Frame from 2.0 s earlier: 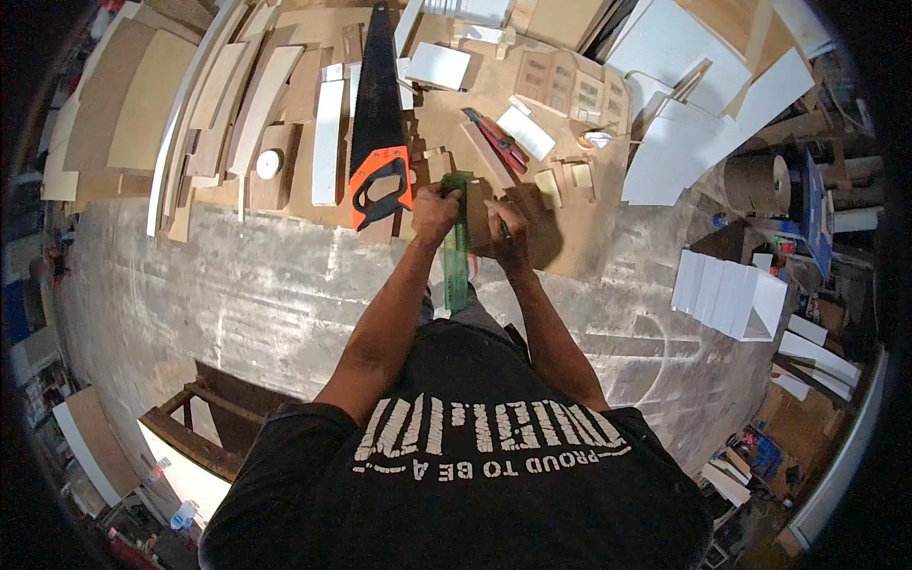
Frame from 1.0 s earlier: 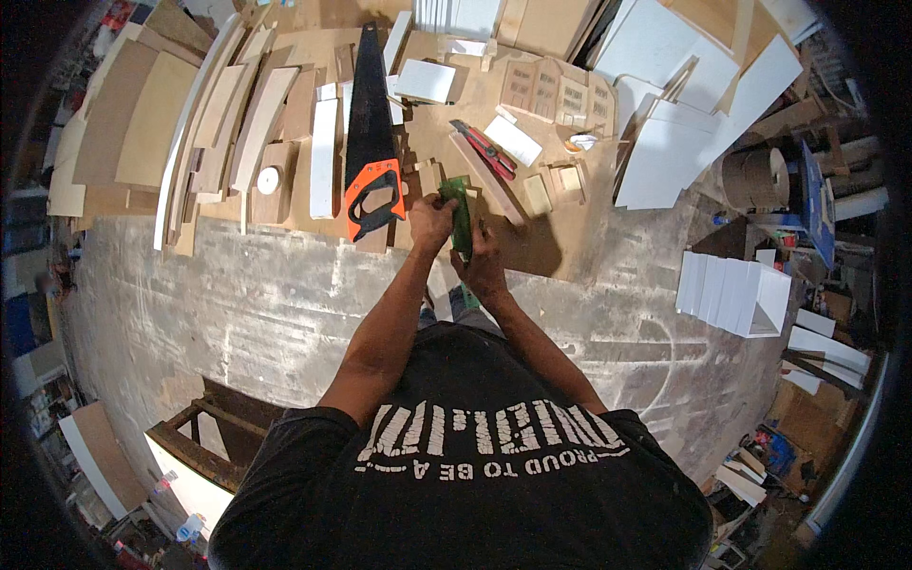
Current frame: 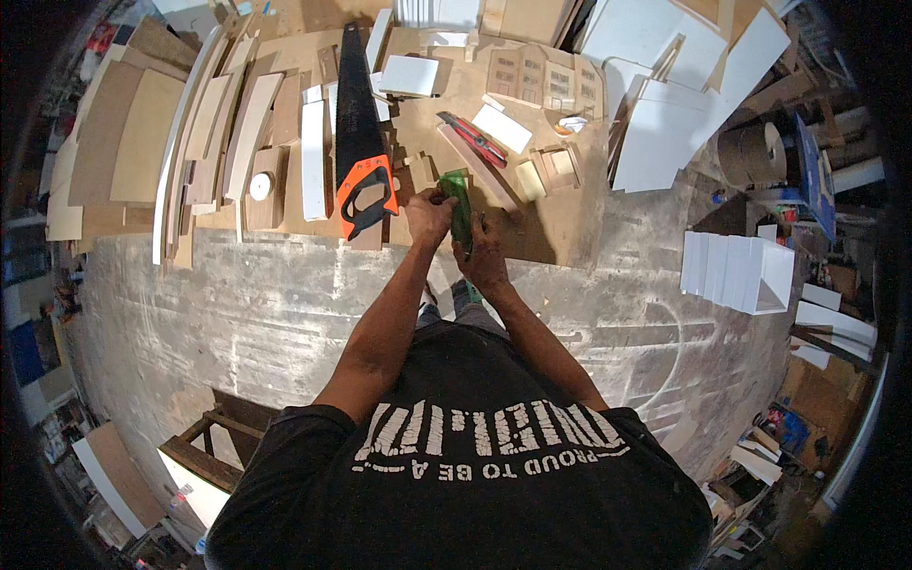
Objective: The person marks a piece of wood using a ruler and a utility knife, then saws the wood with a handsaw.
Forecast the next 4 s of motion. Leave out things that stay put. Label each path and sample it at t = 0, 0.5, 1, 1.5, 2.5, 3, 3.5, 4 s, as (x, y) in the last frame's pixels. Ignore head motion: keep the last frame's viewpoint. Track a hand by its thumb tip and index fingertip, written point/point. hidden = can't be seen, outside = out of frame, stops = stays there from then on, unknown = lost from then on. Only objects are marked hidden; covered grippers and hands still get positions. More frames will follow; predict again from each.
green transparent ruler: (462, 234) (466, 235) (466, 237) (466, 236) (497, 232) (463, 230) stops
black pen: (483, 224) (493, 198) (494, 203) (487, 241) (489, 234) stops
left hand: (454, 199)/(444, 192) (454, 200)/(443, 195) (453, 201)/(443, 195) (452, 202)/(443, 199) (459, 219)/(445, 217) (460, 204)/(445, 201) stops
right hand: (454, 242)/(477, 210) (480, 193)/(483, 188) (477, 200)/(478, 195) (473, 240)/(481, 223) (496, 264)/(516, 237) (456, 254)/(478, 224) (456, 251)/(475, 226) (465, 245)/(481, 226)

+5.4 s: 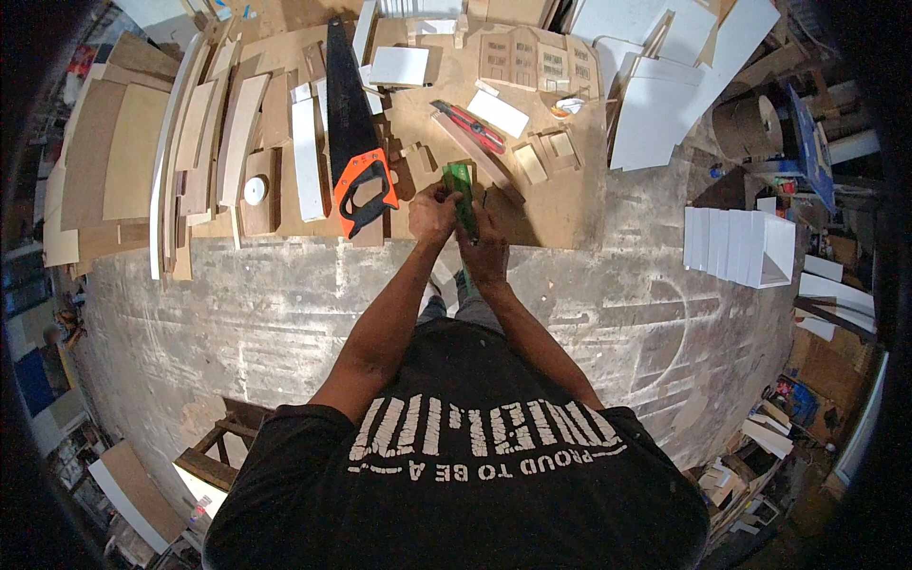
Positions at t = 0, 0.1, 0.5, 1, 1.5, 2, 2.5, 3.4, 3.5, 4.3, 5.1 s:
green transparent ruler: (466, 222) (464, 228) (467, 228) (469, 229) (469, 228) (484, 204) (554, 224) (545, 222) (545, 222) (513, 170) (472, 175)
black pen: (483, 204) (477, 214) (482, 198) (492, 202) (500, 206) (536, 218) (572, 231) (568, 228) (568, 228) hidden hidden
pale rectangular wood block: (465, 192) (464, 192) (465, 191) (467, 192) (467, 192) (463, 194) (466, 193) (463, 193) (462, 194) (454, 192) (449, 218)
left hand: (457, 196)/(444, 189) (457, 195)/(444, 188) (459, 195)/(444, 191) (460, 195)/(447, 190) (460, 196)/(448, 189) (440, 192)/(439, 197) (453, 215)/(440, 217) (476, 226)/(454, 209) (476, 227)/(455, 210) (444, 223)/(426, 200) (416, 229)/(415, 203)
right hand: (461, 227)/(476, 203) (471, 218)/(479, 199) (474, 193)/(476, 179) (489, 205)/(486, 196) (495, 208)/(492, 201) (475, 241)/(497, 207) (539, 252)/(564, 231) (536, 251)/(558, 226) (536, 251)/(558, 226) (508, 203)/(528, 172) (483, 210)/(492, 174)

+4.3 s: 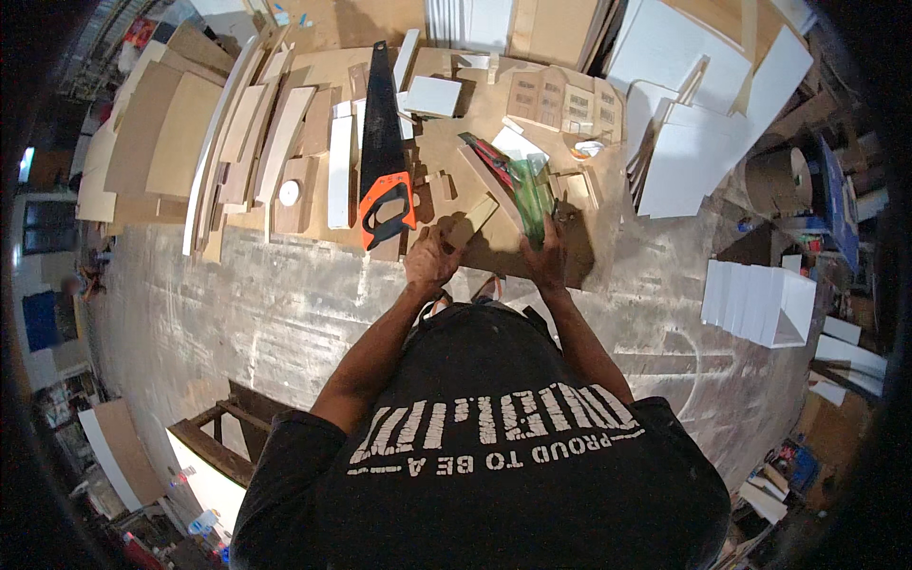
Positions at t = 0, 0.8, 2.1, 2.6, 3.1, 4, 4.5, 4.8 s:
green transparent ruler: (530, 207) (490, 205) (480, 202) stops
black pen: hidden hidden (494, 233) (491, 223) hidden hidden (476, 195) (476, 195)
pale rectangular wood block: (472, 221) (463, 245) (467, 242) (466, 240) (474, 239) (459, 240) (454, 244) (440, 273)
left hand: (459, 249)/(445, 226) (431, 251)/(434, 226) (438, 249)/(440, 243) (432, 251)/(436, 241) (449, 249)/(455, 224) (451, 267)/(440, 240) (447, 270)/(435, 245) (445, 290)/(426, 280)
right hand: (521, 237)/(545, 210) (497, 241)/(509, 208) (495, 267)/(498, 245) (495, 256)/(494, 235) (532, 244)/(529, 229) (521, 231)/(516, 206) (504, 218)/(495, 198) (427, 222)/(427, 201)

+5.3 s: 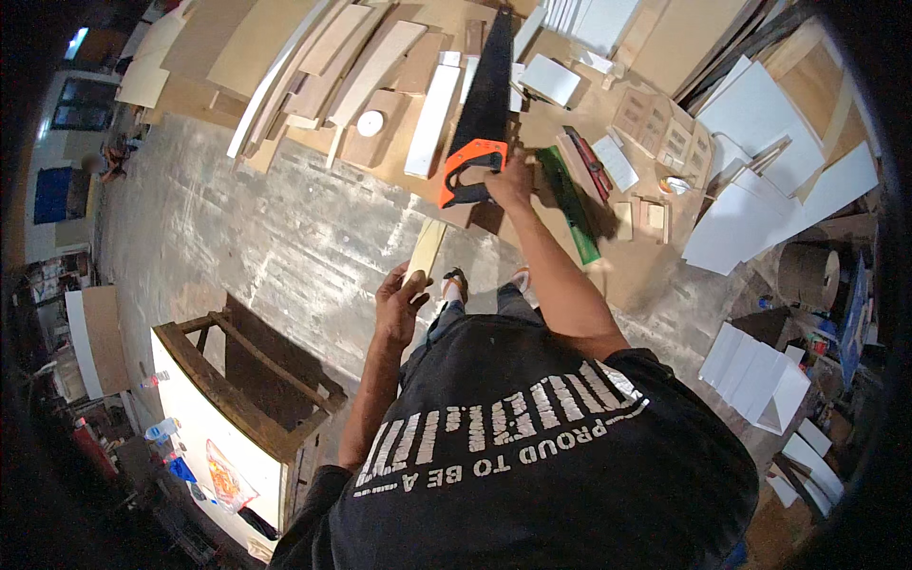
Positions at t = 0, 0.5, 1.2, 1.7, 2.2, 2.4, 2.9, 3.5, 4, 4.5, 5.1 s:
pale rectangular wood block: (425, 251) (402, 235) (390, 244) (431, 229) (444, 246) (456, 242) (530, 211) (543, 210) stops
handsaw with orange handle: (483, 124) (493, 120) (489, 120) (509, 92) (488, 93) stops
red utility knife: (589, 160) (589, 160) (589, 160) (589, 160) (589, 160) (589, 160) (589, 160) (589, 160) (586, 155) (612, 154) (548, 275)
small thin wood piece: hidden hidden hidden (552, 120) (530, 125) (538, 174) (554, 191) (553, 202) (538, 195) (525, 234) (535, 238)
left hand: (419, 275)/(418, 266) (408, 264)/(407, 246) (394, 268)/(390, 256) (433, 255)/(427, 245) (445, 270)/(441, 262) (454, 266)/(449, 258) (512, 229)/(516, 217) (551, 193)/(552, 178) (548, 201)/(544, 192) (538, 236)/(538, 223) (534, 243)/(543, 237)
right hand: (489, 169)/(513, 152) (499, 154)/(508, 150) (503, 158)/(502, 162) (538, 130)/(533, 141) (528, 131)/(537, 137) (534, 175)/(544, 171) (555, 197)/(553, 190) (565, 206)/(559, 201) (596, 176)/(599, 158) (602, 178)/(609, 171) (536, 282)/(541, 270)

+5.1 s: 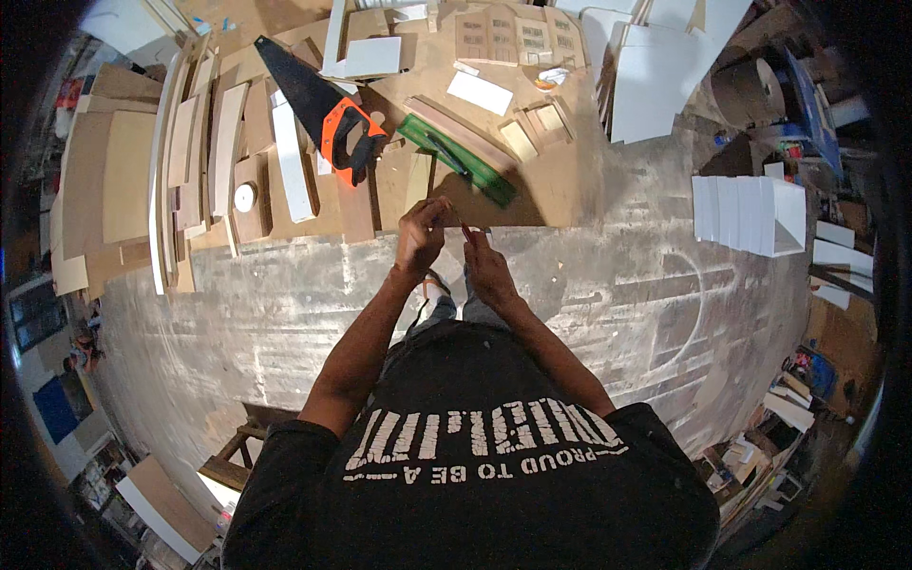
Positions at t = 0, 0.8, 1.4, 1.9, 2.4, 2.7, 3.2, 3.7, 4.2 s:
red utility knife: (470, 237) (464, 223) (465, 233) (488, 218) (478, 200) (493, 212) (503, 216) (482, 241) (459, 240)
small thin wood piece: (443, 208) (449, 205) (454, 219) (445, 195) (434, 197) (449, 201) (461, 197) (454, 215) (437, 213)
left hand: (442, 215)/(447, 204) (441, 216)/(449, 203) (443, 218)/(452, 207) (432, 199)/(435, 187) (437, 207)/(437, 191) (445, 211)/(443, 189) (458, 214)/(455, 183) (442, 218)/(437, 209) (441, 212)/(436, 208)
right hand: (467, 249)/(467, 233) (460, 242)/(462, 224) (461, 250)/(468, 223) (476, 227)/(481, 217) (452, 211)/(453, 214) (459, 222)/(460, 222) (472, 222)/(471, 231) (480, 245)/(476, 229) (459, 247)/(454, 228)

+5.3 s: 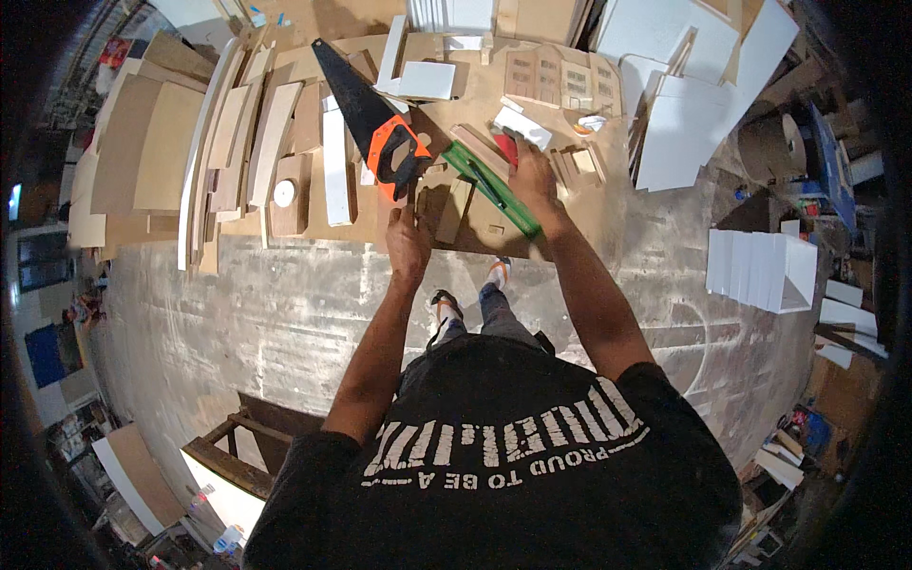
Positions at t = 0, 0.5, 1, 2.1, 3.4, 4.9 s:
pale rectangular wood block: (453, 211) (449, 210) (421, 219) (495, 184) (625, 232) (624, 239)
handsaw with orange handle: (372, 121) (372, 121) (368, 119) (619, 75) (671, 278) (641, 304)
left hand: (422, 216)/(416, 210) (458, 237)/(439, 215) (431, 245)/(430, 244) (493, 224)/(498, 198) (594, 228)/(614, 208) (599, 232)/(614, 204)
right hand: (511, 165)/(516, 138) (491, 192)/(492, 178) (420, 168)/(420, 146) (703, 219)/(705, 154) (648, 333)/(660, 318) (613, 353)/(626, 337)

